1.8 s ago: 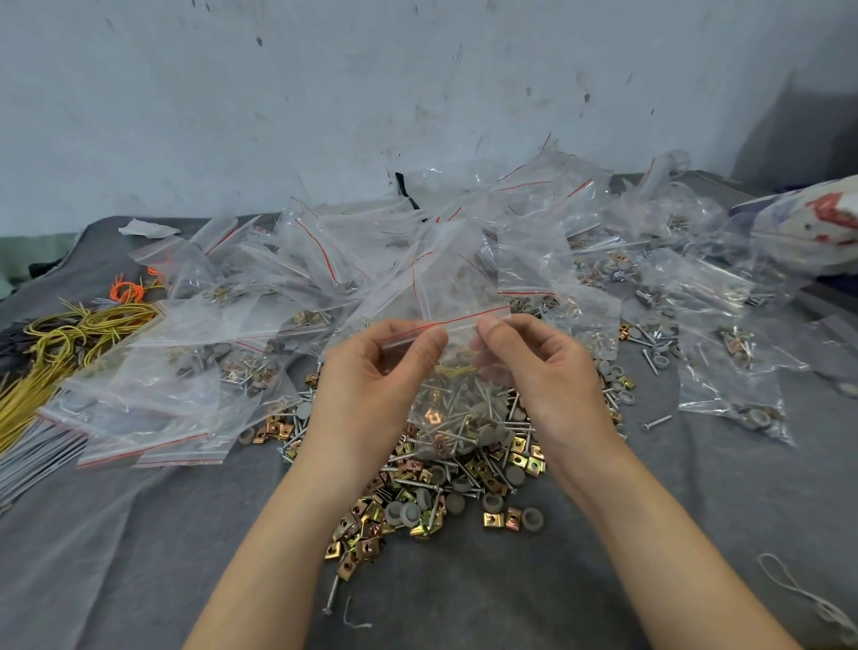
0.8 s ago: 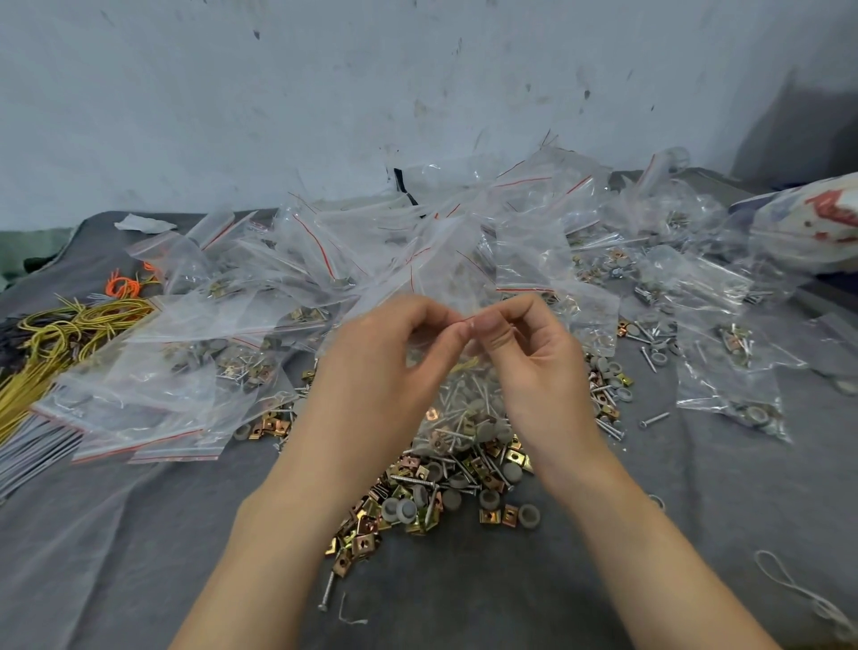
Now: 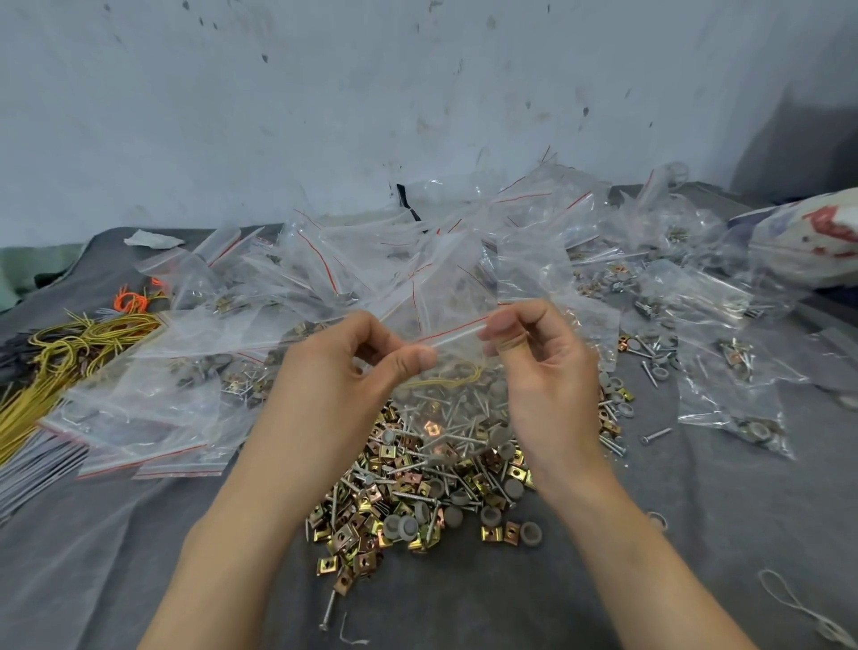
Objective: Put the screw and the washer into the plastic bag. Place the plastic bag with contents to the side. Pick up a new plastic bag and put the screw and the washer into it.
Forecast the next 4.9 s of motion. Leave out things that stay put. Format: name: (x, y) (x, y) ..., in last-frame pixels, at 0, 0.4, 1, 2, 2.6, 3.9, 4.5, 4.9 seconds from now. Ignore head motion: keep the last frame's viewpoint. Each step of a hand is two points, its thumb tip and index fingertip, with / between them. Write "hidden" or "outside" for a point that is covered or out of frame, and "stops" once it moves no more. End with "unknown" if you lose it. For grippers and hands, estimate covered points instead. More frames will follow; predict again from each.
clear zip bag with red strip: (452, 395) (451, 381) (255, 259) (238, 256) stops
clear zip bag with red strip: hidden hidden hidden (386, 286) (513, 366) (499, 398) (513, 434) (517, 422)
left hand: (435, 349)/(403, 362) (445, 315)/(442, 338) (264, 274)/(246, 265) (350, 260)/(346, 279) (437, 311)/(459, 309) (453, 370)/(457, 378) (442, 394)/(446, 381) (436, 378)/(433, 400)
right hand: (490, 311)/(487, 328) (529, 285)/(487, 292) (543, 329)/(542, 310) (554, 352)/(551, 332) (590, 325)/(522, 347) (543, 382)/(526, 370) (559, 353)/(538, 356) (566, 340)/(557, 338)

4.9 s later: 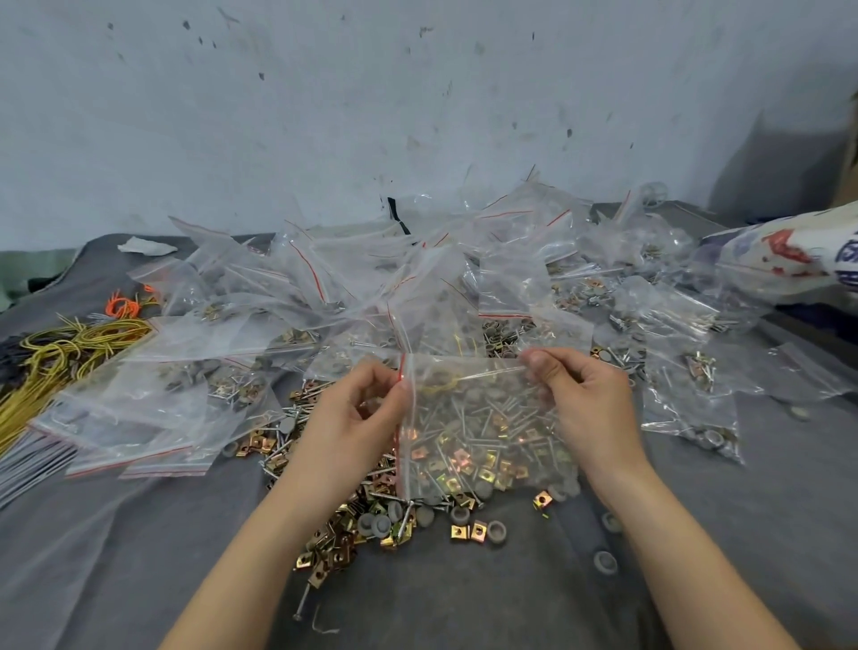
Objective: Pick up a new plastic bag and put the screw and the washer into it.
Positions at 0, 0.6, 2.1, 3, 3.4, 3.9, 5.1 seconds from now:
clear zip bag with red strip: (485, 426) (453, 429) (455, 435) (456, 424) (449, 431) (459, 438) (495, 429)
left hand: (410, 383)/(407, 405) (421, 378)/(428, 385) (443, 426)/(445, 451) (418, 409)/(432, 406) (467, 439)/(457, 395) (486, 466)/(456, 385) (500, 429)/(494, 405)
right hand: (533, 351)/(525, 348) (414, 484)/(429, 345) (411, 479)/(419, 375) (451, 437)/(458, 440) (422, 481)/(422, 394) (428, 483)/(430, 374) (472, 423)/(472, 391)

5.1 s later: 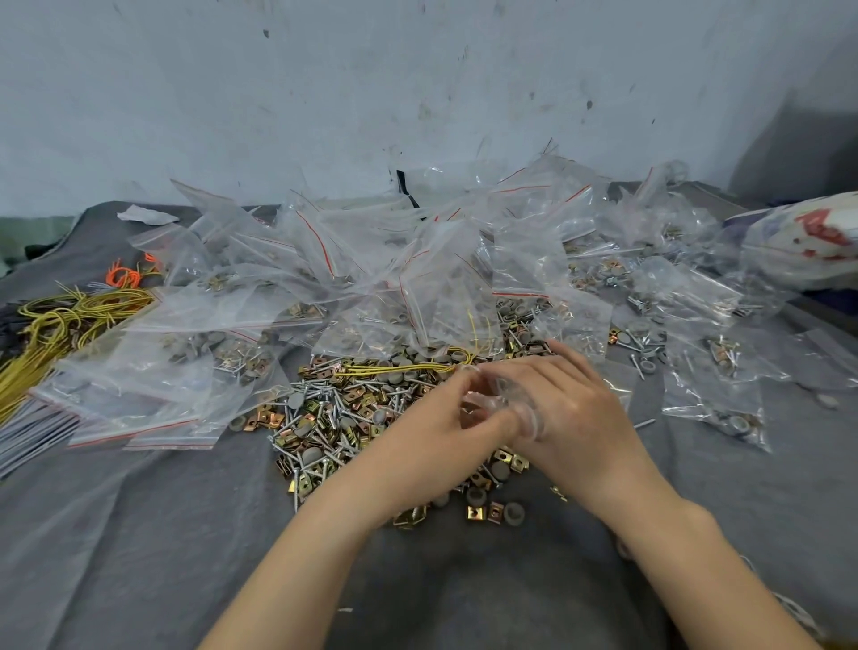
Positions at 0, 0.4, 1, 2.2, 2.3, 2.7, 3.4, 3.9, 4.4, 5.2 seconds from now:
clear zip bag with red strip: (516, 409) (513, 401) (496, 400) (571, 375) (570, 374) (565, 388) (514, 389) (504, 384) (500, 381) (525, 400)
small bunch of yellow wire: (402, 367) (402, 367) (402, 367) (451, 308) (465, 319) (478, 359) (438, 354) stops
left hand: (523, 410)/(515, 385) (360, 392)/(370, 380) (381, 403)/(379, 403) (481, 346)/(463, 329) (487, 357)/(471, 344) (509, 408)/(478, 379) (416, 382)/(442, 367) (407, 351)/(422, 326) (481, 337)/(488, 304) (424, 385)/(442, 369)
right hand: (492, 402)/(490, 369) (482, 414)/(494, 368) (462, 408)/(475, 365) (542, 333)/(553, 305) (544, 333)/(554, 303) (539, 344)/(545, 313) (482, 393)/(491, 345) (472, 399)/(481, 346) (459, 394)/(485, 316) (490, 375)/(518, 298)

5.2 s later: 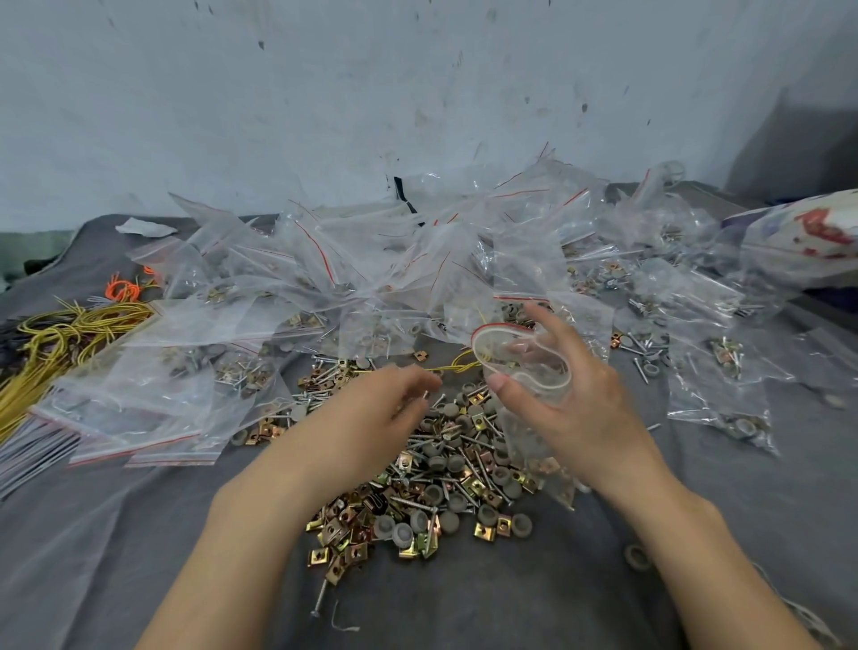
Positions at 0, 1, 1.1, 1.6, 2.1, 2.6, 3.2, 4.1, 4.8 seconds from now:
left hand: (427, 395)/(444, 378) (428, 362)/(435, 361) (434, 335)/(441, 328) (463, 300)/(466, 269) (400, 391)/(413, 382) (393, 408)/(408, 398) (407, 360)/(425, 350) (434, 338)/(447, 315) (435, 403)/(446, 395)
right hand: (493, 384)/(519, 305) (503, 364)/(534, 295) (496, 368)/(525, 300) (476, 386)/(500, 307) (487, 386)/(512, 305) (485, 391)/(502, 315) stops

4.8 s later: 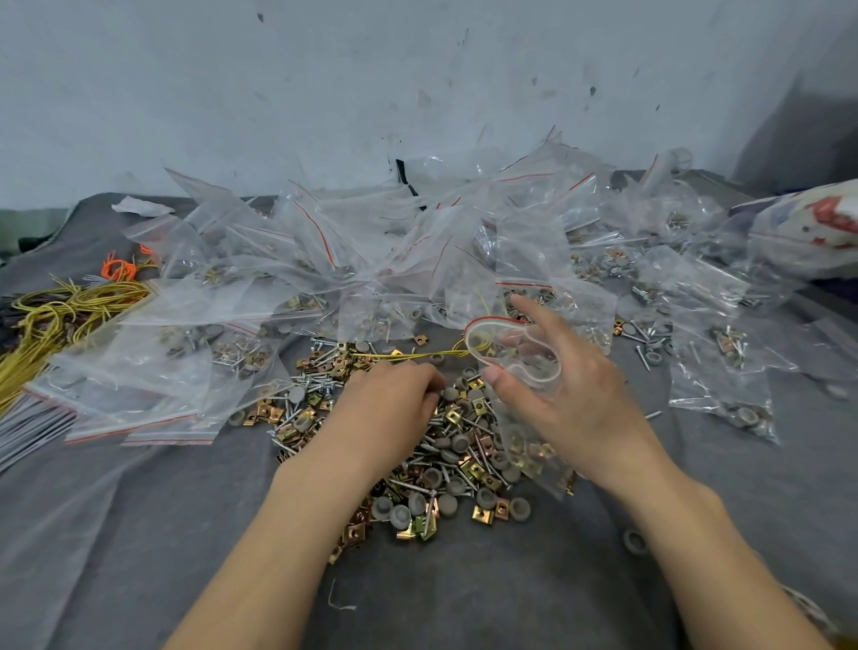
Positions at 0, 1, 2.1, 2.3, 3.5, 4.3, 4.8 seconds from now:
left hand: (435, 387)/(446, 380) (500, 315)/(506, 283) (448, 387)/(470, 375) (447, 388)/(472, 382) (449, 291)/(464, 263) (434, 381)/(423, 395) (429, 376)/(416, 386)

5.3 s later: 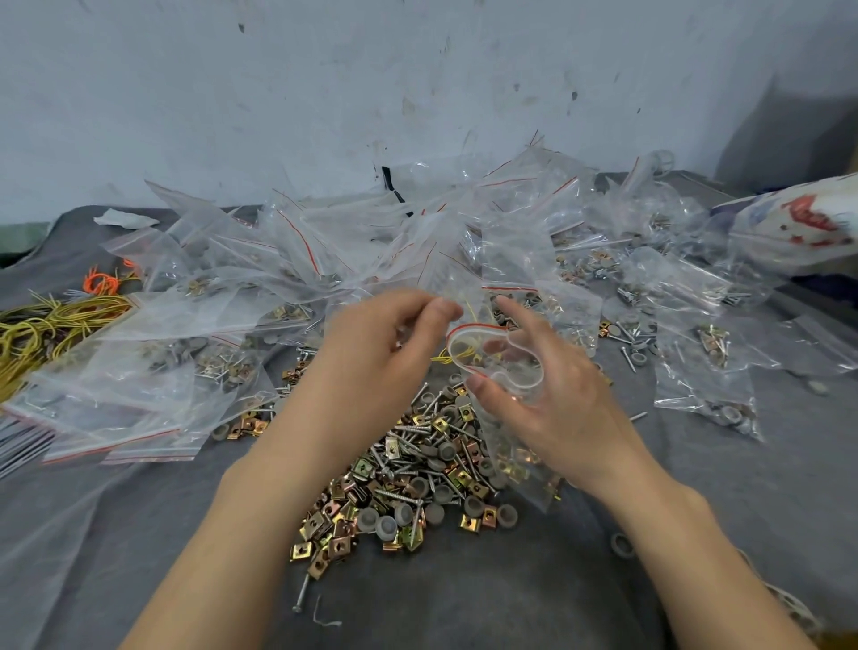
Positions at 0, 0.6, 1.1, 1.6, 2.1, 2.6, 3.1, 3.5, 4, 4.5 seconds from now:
clear zip bag with red strip: (508, 409) (513, 409) (516, 409) (527, 410) (517, 411) (512, 412) stops
left hand: (446, 300)/(467, 308) (420, 343)/(434, 338) (449, 444)/(446, 398) (429, 407)/(427, 389) (430, 401)/(430, 394) (404, 388)/(428, 384) (416, 339)/(422, 335) (474, 322)/(486, 301) (406, 364)/(417, 355) (404, 412)/(401, 406)
right hand: (470, 382)/(491, 298) (477, 378)/(501, 295) (484, 379)/(504, 297) (496, 373)/(519, 297) (487, 376)/(505, 298) (478, 376)/(498, 300) stops

